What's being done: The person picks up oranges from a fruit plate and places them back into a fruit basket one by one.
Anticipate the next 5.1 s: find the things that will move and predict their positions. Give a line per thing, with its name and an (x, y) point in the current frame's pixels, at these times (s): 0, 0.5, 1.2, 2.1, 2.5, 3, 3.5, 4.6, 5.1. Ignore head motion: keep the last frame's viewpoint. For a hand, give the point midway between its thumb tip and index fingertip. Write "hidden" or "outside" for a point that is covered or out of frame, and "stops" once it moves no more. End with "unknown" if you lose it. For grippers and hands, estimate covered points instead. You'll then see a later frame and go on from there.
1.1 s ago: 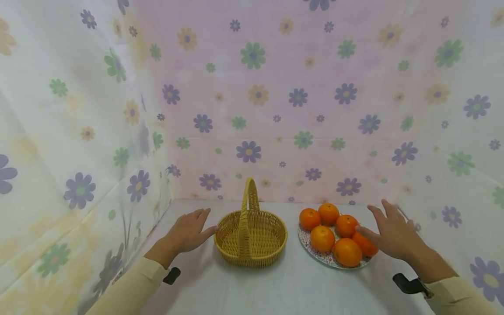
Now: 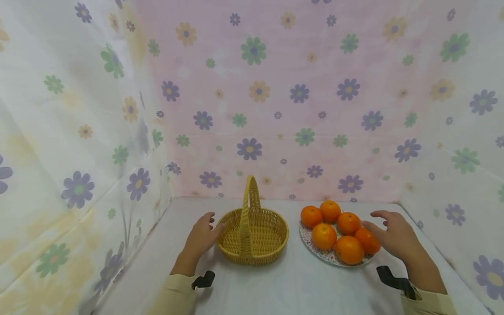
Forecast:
orange: (368, 241) (368, 241) (367, 240) (368, 239) (368, 240) (369, 239) (373, 237) (366, 217) (353, 216)
right hand: (361, 220) (371, 225) (365, 237) (364, 238) (363, 239) (365, 237) (368, 234) (361, 215) (349, 213)

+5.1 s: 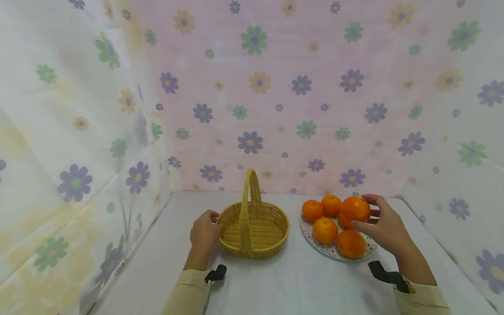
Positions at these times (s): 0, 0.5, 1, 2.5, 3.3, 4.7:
orange: (355, 211) (338, 199) (329, 196) (283, 216) (271, 225) (268, 233)
right hand: (351, 208) (333, 197) (323, 194) (277, 214) (266, 224) (264, 228)

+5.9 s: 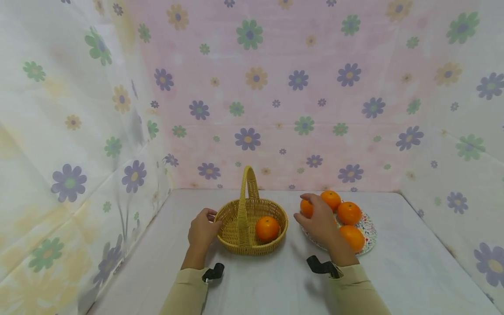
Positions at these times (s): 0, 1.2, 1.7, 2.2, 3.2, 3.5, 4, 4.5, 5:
orange: hidden (322, 226) (322, 224) (322, 222) (312, 211) (307, 211) (297, 214) (285, 218) (277, 220)
right hand: (293, 205) (314, 221) (313, 226) (315, 220) (304, 210) (298, 210) (289, 212) (278, 215) (270, 219)

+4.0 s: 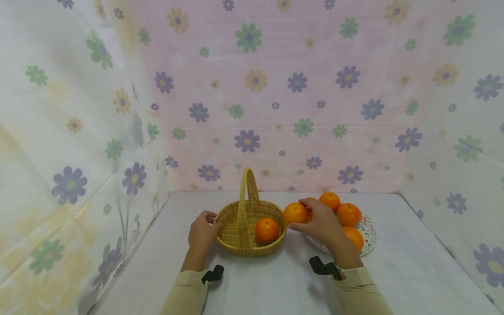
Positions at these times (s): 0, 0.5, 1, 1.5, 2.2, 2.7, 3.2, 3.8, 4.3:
orange: (267, 231) (267, 231) (260, 231) (252, 229) (239, 228) (234, 228) (231, 225) stops
orange: (296, 215) (285, 219) (276, 222) (271, 226) (262, 232) (260, 234) (260, 234) (253, 235) (248, 236)
right hand: (289, 213) (278, 217) (270, 220) (263, 224) (256, 230) (253, 232) (253, 232) (252, 235) (251, 237)

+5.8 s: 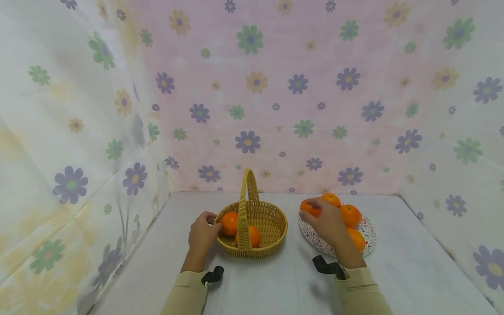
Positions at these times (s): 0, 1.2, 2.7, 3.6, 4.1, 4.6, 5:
right hand: (297, 207) (329, 205) (347, 212) (354, 216) (351, 213) stops

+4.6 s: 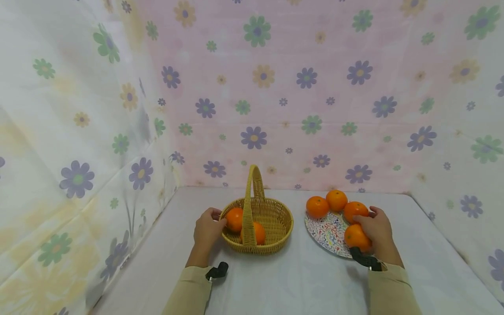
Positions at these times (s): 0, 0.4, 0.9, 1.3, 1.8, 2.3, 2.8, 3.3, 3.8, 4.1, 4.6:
orange: (356, 213) (355, 212) (354, 214) (358, 212) (357, 209) (361, 204) (362, 196) (356, 192) (351, 192) (343, 192) (331, 193)
right hand: (359, 212) (357, 211) (354, 213) (357, 211) (357, 208) (361, 202) (361, 192) (357, 187) (348, 185) (341, 186) (328, 188)

